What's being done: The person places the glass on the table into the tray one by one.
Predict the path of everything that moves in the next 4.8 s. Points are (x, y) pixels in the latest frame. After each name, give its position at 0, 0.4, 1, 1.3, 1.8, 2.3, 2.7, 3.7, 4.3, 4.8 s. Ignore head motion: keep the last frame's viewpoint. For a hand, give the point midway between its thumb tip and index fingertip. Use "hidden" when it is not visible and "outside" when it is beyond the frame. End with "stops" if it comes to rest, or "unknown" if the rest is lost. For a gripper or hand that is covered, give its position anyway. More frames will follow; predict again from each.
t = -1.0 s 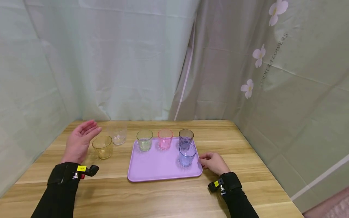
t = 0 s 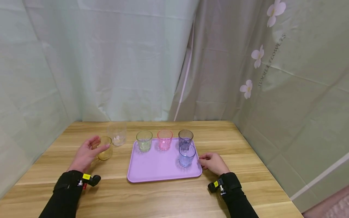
yellow glass: (104, 148) (103, 149) (103, 148) (102, 147) (101, 143) (101, 140) (104, 136) (112, 134) (119, 134) (127, 136)
left hand: (95, 140) (97, 142) (99, 145) (98, 144) (98, 142) (99, 139) (101, 134) (111, 133) (118, 133) (125, 135)

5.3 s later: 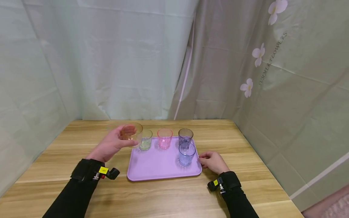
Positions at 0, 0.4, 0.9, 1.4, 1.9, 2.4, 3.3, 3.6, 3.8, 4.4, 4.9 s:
yellow glass: (133, 135) (137, 136) (143, 138) (148, 140) (152, 143) (156, 146) (164, 153) (165, 155) stops
left hand: (131, 134) (135, 135) (141, 137) (146, 140) (151, 143) (154, 146) (161, 153) stops

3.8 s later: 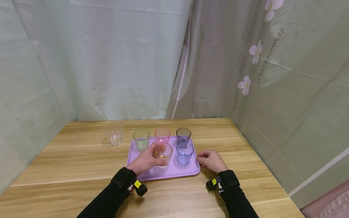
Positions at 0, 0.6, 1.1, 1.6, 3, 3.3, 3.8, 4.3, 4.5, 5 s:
left hand: (160, 154) (160, 156) (160, 155) (157, 151) (137, 136) (128, 129) (116, 124) (109, 122) (106, 122) (99, 121)

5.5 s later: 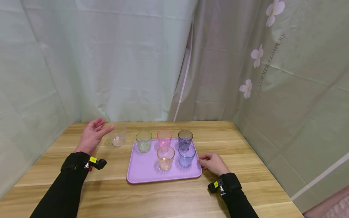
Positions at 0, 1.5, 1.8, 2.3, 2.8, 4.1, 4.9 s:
left hand: (99, 122) (108, 130) (109, 131) (111, 132) (108, 132) (112, 127) (116, 128)

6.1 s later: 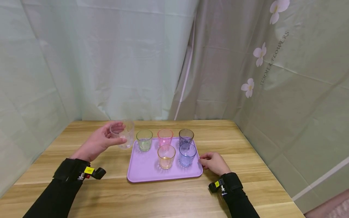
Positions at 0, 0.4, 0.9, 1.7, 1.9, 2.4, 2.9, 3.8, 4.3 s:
clear colorless glass: (123, 134) (126, 136) (128, 136) (135, 141) (136, 143) (138, 147) (141, 151) (143, 155) (142, 158)
left hand: (119, 131) (121, 133) (123, 134) (130, 139) (131, 140) (134, 144) (137, 149) (139, 154) (138, 156)

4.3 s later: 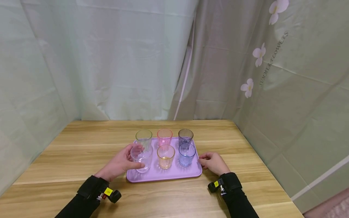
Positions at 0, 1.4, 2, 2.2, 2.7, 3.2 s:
left hand: (138, 156) (137, 157) (135, 154) (133, 152) (127, 147) (122, 143)

